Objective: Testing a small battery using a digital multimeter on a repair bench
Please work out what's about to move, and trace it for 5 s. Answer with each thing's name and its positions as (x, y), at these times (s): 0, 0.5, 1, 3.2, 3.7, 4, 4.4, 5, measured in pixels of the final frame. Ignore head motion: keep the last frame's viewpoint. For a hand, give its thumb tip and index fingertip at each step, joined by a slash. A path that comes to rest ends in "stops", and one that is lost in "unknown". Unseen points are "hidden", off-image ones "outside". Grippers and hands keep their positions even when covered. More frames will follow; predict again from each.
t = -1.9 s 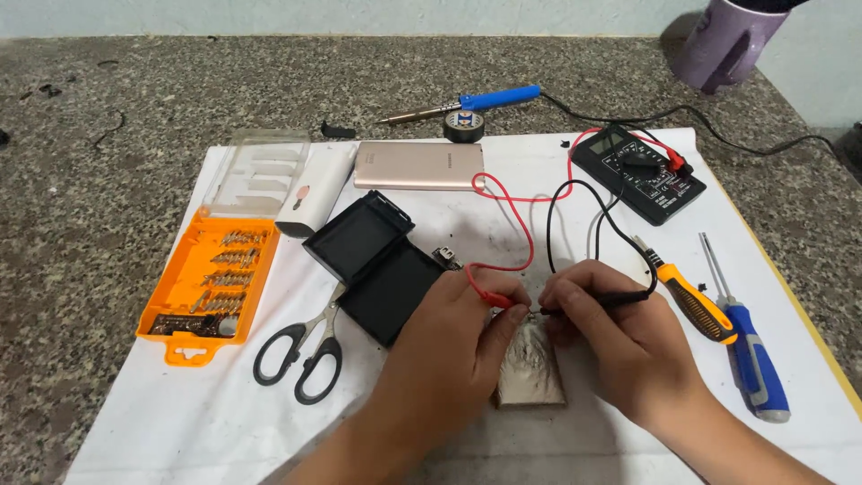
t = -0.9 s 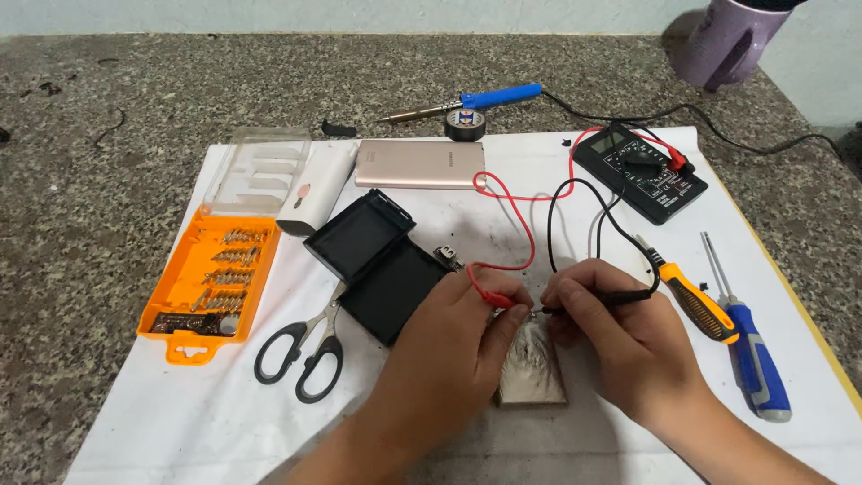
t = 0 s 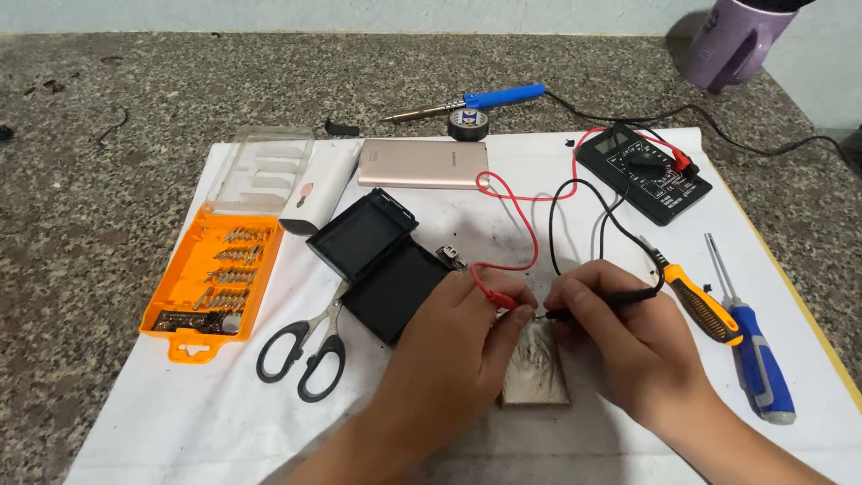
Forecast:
red multimeter probe: (504, 300) (506, 304) (506, 305) (518, 291) (519, 293) (516, 289) (515, 282) (496, 278)
black multimeter probe: (599, 303) (602, 303) (601, 305) (587, 309) (587, 310) (579, 304) (580, 302) (596, 281)
right hand: (570, 285)/(555, 307) (573, 284)/(557, 307) (570, 286)/(554, 306) (529, 314)/(527, 304) (530, 316)/(527, 309) (530, 312)/(524, 301) (531, 315)/(528, 305) (574, 277)/(555, 291)

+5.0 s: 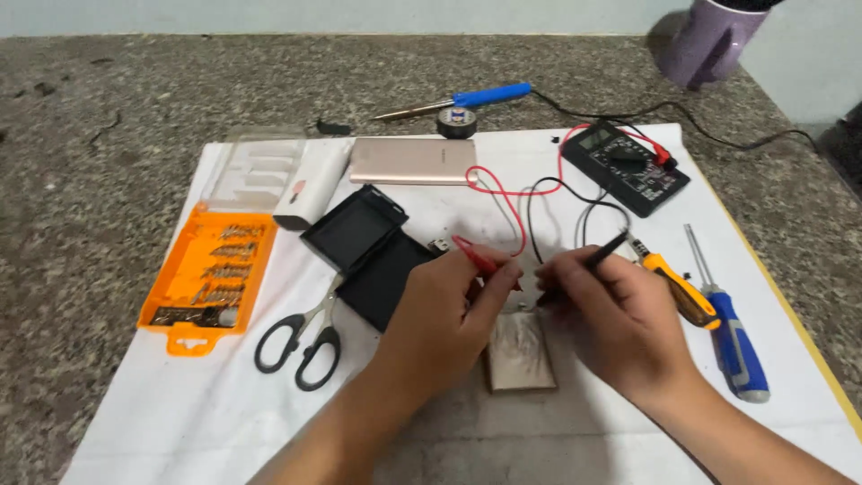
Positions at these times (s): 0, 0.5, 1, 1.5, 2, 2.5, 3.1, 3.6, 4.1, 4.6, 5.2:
black multimeter probe: (582, 268) (579, 270) (587, 293) stops
left hand: (514, 271)/(518, 273) (516, 282)/(518, 290) (518, 284)/(523, 294) (524, 290)/(527, 305) (522, 289)/(526, 303) stops
right hand: (561, 265)/(544, 279) (564, 267)/(544, 281) (562, 271)/(548, 304) stops

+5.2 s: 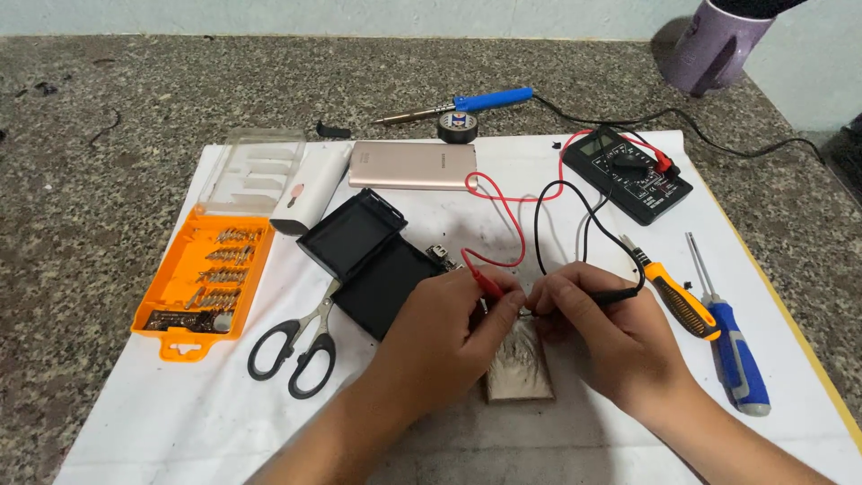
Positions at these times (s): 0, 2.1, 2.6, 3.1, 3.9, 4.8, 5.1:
red multimeter probe: (490, 287) (509, 293) (502, 302) (500, 292) (443, 272) stops
black multimeter probe: (585, 302) (579, 316) (571, 319) (569, 313) (561, 288) (545, 302) (544, 302)
right hand: (556, 281)/(541, 309) (520, 312)/(520, 301) (514, 322)/(510, 309) (513, 314)/(510, 302) (545, 295)/(538, 281) (528, 312)/(525, 299) (526, 313)/(522, 299)

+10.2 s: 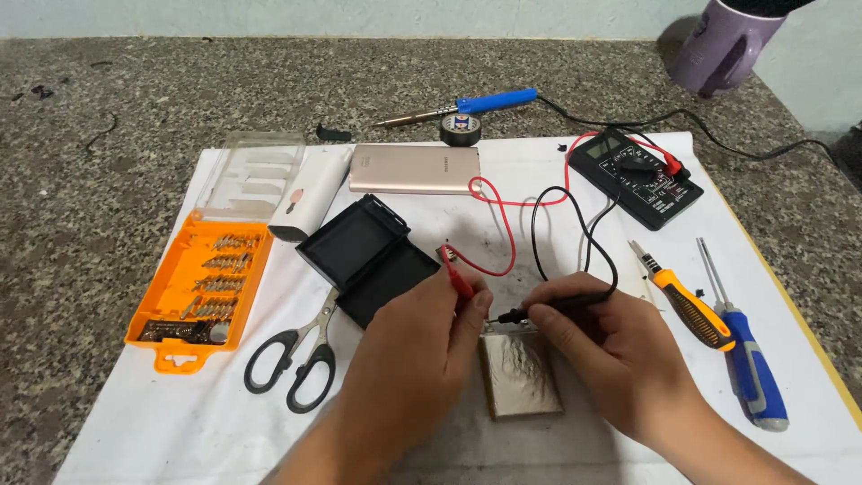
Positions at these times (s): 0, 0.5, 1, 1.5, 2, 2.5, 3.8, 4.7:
red multimeter probe: (463, 287) (461, 287) (461, 288) (463, 288) (462, 288) (463, 289) (479, 300) (481, 301)
black multimeter probe: (552, 306) (552, 307) (551, 308) (552, 306) (554, 308) (556, 309) (572, 302) (570, 304)
left hand: (485, 301)/(477, 311) (482, 298)/(476, 313) (482, 299)/(478, 314) (485, 299)/(481, 315) (486, 301)/(478, 315) (486, 304)/(481, 314) (502, 315)/(498, 322) (507, 321)/(503, 316)
right hand: (538, 313)/(529, 308) (540, 313)/(532, 308) (540, 313)/(530, 309) (541, 312)/(531, 308) (546, 309)/(534, 311) (548, 309)/(537, 313) (561, 298)/(547, 308) (559, 298)/(548, 314)

